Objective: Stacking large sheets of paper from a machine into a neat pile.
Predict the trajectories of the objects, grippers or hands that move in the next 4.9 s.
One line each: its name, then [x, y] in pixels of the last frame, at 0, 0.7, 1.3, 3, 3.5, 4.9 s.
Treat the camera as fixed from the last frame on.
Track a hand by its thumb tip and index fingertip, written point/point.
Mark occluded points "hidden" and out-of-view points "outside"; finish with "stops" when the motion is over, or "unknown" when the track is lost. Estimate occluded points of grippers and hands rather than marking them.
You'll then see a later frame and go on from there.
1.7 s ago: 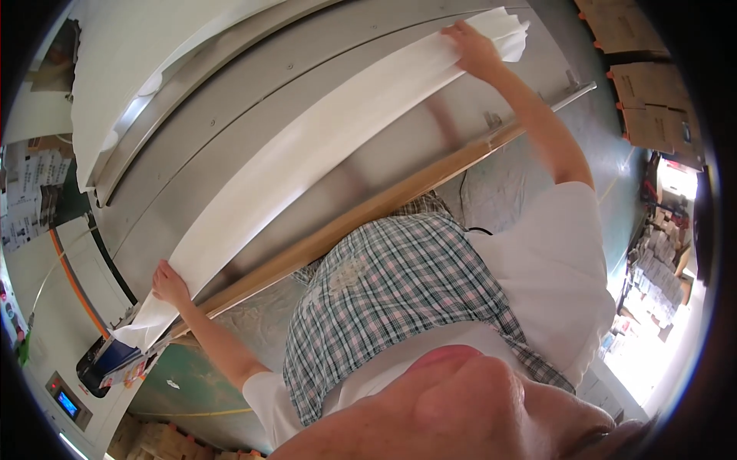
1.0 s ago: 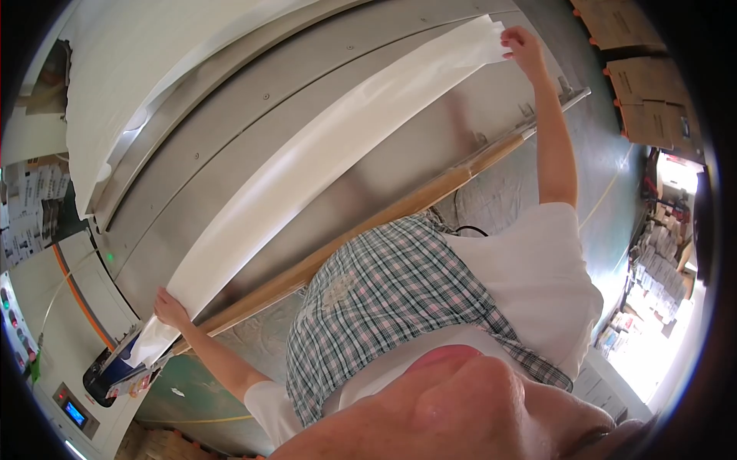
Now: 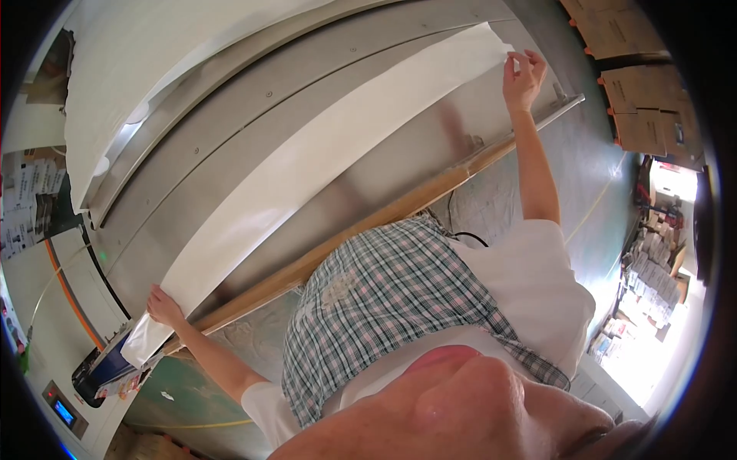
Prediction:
long white paper bundle: [302, 167] [302, 165] [300, 164] [267, 227] [200, 288] [79, 364]
left hand: [154, 287]/[155, 290] [154, 286]/[154, 288] [154, 285]/[153, 289] [165, 326]/[157, 312] [176, 316]/[166, 314] [101, 230]/[91, 236]
right hand: [506, 57]/[507, 53] [513, 50]/[515, 45] [503, 29]/[503, 28] [444, 87]/[428, 77] [294, 210]/[284, 197] [208, 173]/[210, 169]

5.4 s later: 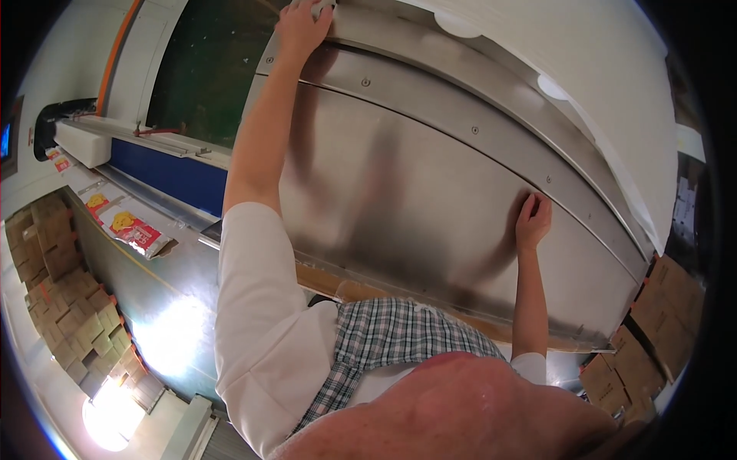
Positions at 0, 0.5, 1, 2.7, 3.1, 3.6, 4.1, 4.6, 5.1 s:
long white paper bundle: hidden hidden hidden [597, 142] [606, 159] [626, 197] [561, 279] [524, 296] [529, 238]
left hand: [330, 6]/outside outside outside [364, 46]/outside [334, 39]/outside [379, 0]/outside [346, 175]/[358, 143] [313, 234]/[316, 204] [358, 131]/[370, 120]
right hand: [533, 195]/[534, 196] [535, 200]/[535, 201] [529, 193]/[530, 193] [645, 229]/[652, 199] [651, 237]/[660, 222] [665, 261]/[676, 254] [619, 314]/[629, 307] [601, 328]/[609, 318] [618, 307]/[615, 289]

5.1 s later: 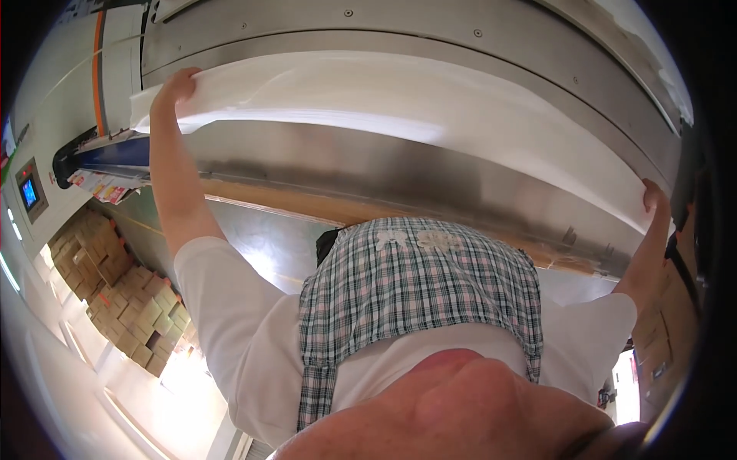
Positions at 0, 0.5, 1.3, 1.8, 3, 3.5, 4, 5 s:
long white paper bundle: [409, 98] [399, 129] [351, 58] [253, 92] [396, 87] [395, 72] [374, 94] [205, 131]
left hand: [186, 85]/[201, 71] [350, 159]/[358, 143] [190, 107]/[179, 96] [132, 113]/[123, 110] [174, 116]/[170, 112] [196, 109]/[187, 105] [197, 110]/[194, 106] [193, 161]/[184, 156]
right hand: [648, 211]/[641, 184] [628, 141]/[630, 124] [322, 103]/[312, 102] [322, 111]/[312, 106] [623, 161]/[626, 150] [662, 175]/[666, 171] [636, 134]/[631, 127] [306, 149]/[309, 131]

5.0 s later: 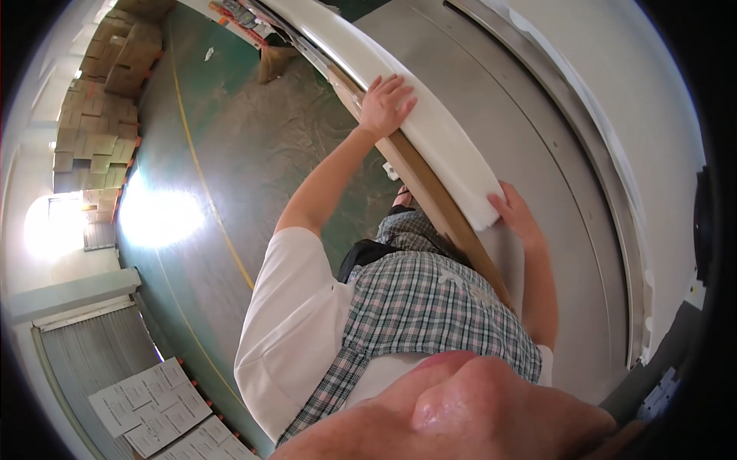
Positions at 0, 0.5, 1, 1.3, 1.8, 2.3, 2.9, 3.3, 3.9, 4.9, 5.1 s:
long white paper bundle: [397, 92] outside outside outside outside outside outside outside hidden hidden hidden
long white paper bundle: hidden hidden hidden hidden hidden hidden hidden [584, 91] [590, 111] [624, 182] [630, 201]
left hand: [412, 100]/[410, 88] [414, 139]/[420, 127] outside outside outside outside [536, 20]/[526, 18] [529, 49]/[546, 32] [494, 31]/[512, 13] outside outside
right hand: [492, 195]/[490, 187] [537, 128]/[539, 131] [531, 134]/[533, 136] [532, 141]/[533, 142] [534, 145]/[535, 146] [534, 142]/[534, 143] [531, 142]/[532, 143] [539, 127]/[542, 128] [628, 150]/[634, 162] [640, 350]/[657, 343] [643, 356]/[658, 353]

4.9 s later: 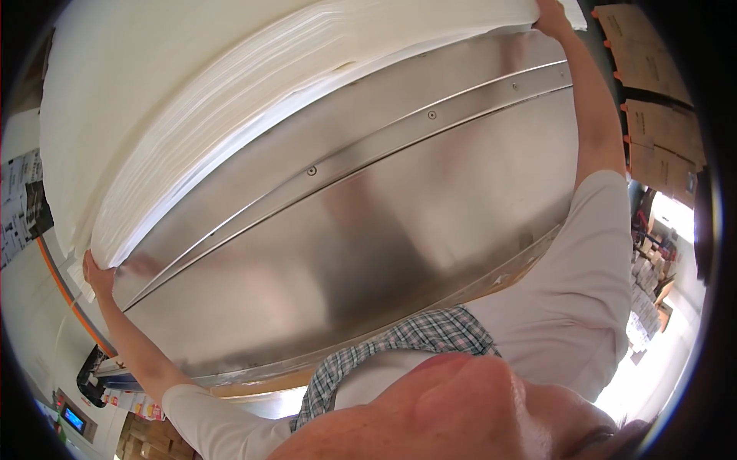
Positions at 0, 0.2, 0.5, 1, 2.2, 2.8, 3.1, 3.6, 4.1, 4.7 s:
long white paper bundle: [259, 78] [285, 74] [346, 92] [358, 207] [319, 198] [259, 242] [220, 254] [189, 277] [183, 292] [244, 258]
left hand: [108, 265]/[89, 248] [103, 259]/[81, 246] [94, 258]/[72, 253] [158, 304]/[137, 295] [154, 284]/[150, 270] [258, 290]/[240, 279] [225, 301]/[202, 290] [140, 307]/[132, 305] [147, 299]/[142, 292] [164, 268]/[166, 270]
right hand: [529, 25]/outside [542, 25]/outside [575, 38]/[579, 18] [576, 118]/[576, 99] [551, 69]/[539, 57] [255, 244]/[225, 235] [199, 271]/[185, 263] [188, 299]/[179, 306] [186, 316]/[178, 324] [251, 278]/[230, 275]

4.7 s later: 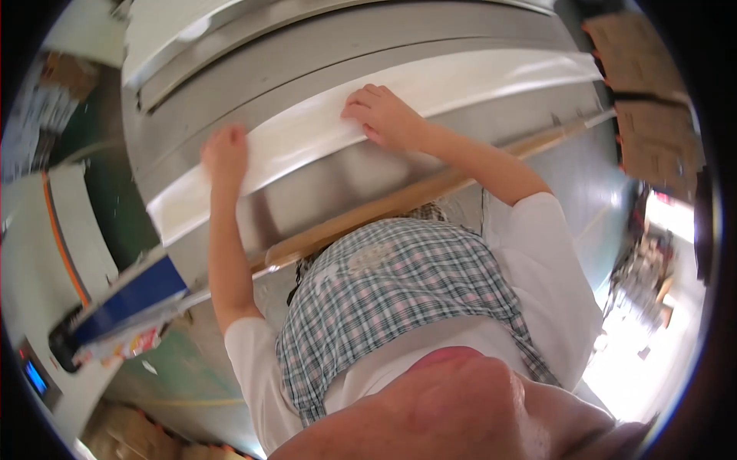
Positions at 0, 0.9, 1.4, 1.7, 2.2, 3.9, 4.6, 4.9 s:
long white paper bundle: [368, 106] [434, 96] [447, 87] [399, 138] [364, 209] [213, 260] [77, 308] [77, 308]
left hand: [238, 128]/[234, 138] [226, 176]/[213, 183] [261, 152]/[242, 160] [217, 215]/[202, 217] [221, 239]/[200, 237] [270, 234]/[251, 226] [205, 172]/[199, 163] [123, 98]/[120, 97]
right hand: [371, 127]/[353, 116] [554, 55]/[553, 48] [544, 42]/[546, 34] [538, 72]/[528, 61] [507, 123]/[474, 102] [372, 125]/[365, 116] [383, 76]/[383, 71] [387, 78]/[389, 75]

